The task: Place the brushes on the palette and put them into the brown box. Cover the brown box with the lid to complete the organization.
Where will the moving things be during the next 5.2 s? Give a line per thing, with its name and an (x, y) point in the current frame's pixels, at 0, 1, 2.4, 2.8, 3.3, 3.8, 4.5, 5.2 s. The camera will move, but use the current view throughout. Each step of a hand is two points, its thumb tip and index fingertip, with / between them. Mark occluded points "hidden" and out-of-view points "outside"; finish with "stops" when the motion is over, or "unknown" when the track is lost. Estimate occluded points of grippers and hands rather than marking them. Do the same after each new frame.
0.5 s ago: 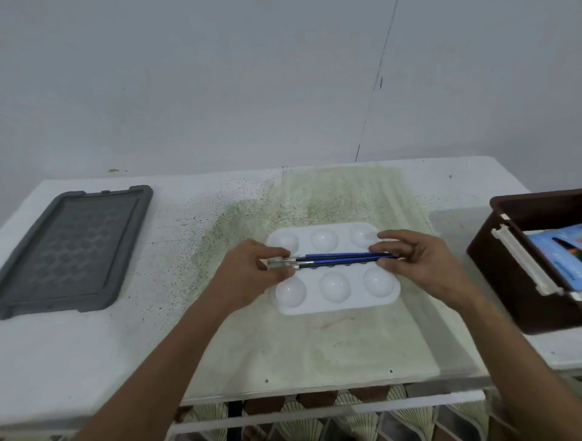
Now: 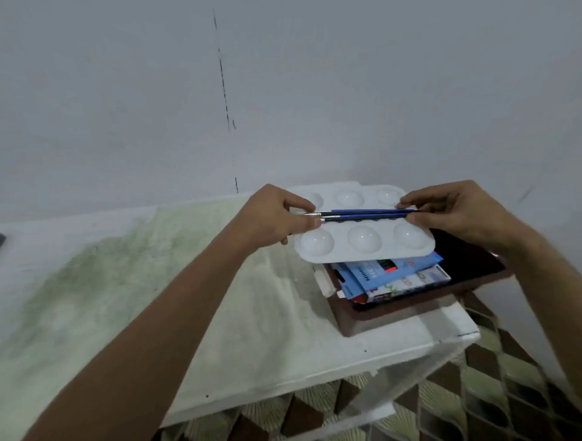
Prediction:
white paint palette: (362, 224) (392, 258) hidden hidden hidden (359, 245) hidden hidden
blue paintbrushes: (360, 215) (413, 245) hidden hidden hidden (363, 249) hidden hidden
gray plastic lid: (2, 240) (2, 240) (2, 240) outside outside (162, 175) (389, 242) (395, 249)
left hand: (322, 220)/(317, 209) (363, 254)/(353, 248) outside outside outside (93, 236)/(82, 209) (355, 246)/(328, 229) (356, 253)/(328, 248)
right hand: (408, 221)/(399, 206) (426, 248)/(414, 239) outside outside (17, 255)/(13, 220) (239, 178)/(222, 124) (473, 254)/(451, 215) (462, 261)/(452, 229)

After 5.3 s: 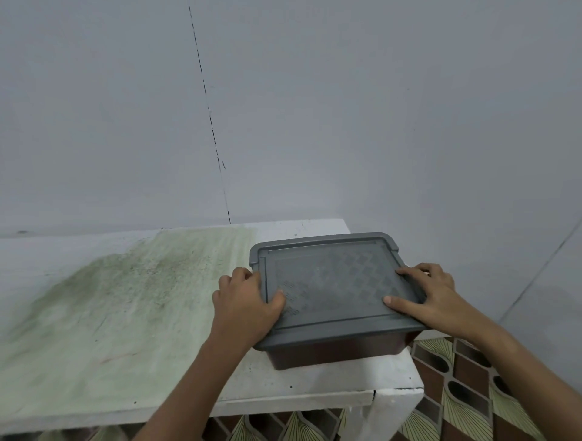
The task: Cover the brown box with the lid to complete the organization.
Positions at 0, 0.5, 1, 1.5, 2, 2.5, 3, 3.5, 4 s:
gray plastic lid: (334, 286) (338, 288) (337, 287) (336, 286) (335, 287) (313, 280) (193, 271) (35, 275) outside
brown plastic box: (340, 346) (340, 346) (340, 346) (340, 346) (340, 346) (319, 340) (206, 328) (57, 332) (4, 336)
left hand: (281, 283)/(263, 277) (258, 287)/(231, 269) (263, 283)/(246, 251) (263, 322)/(263, 296) (263, 288)/(258, 271) (244, 279)/(241, 279) (122, 279)/(129, 267) outside outside
right hand: (386, 300)/(394, 271) (401, 282)/(417, 248) (399, 285)/(412, 256) (399, 284)/(406, 264) (402, 288)/(402, 261) (379, 282)/(376, 255) (249, 276)/(261, 245) (92, 284)/(114, 254) (8, 321)/(78, 274)

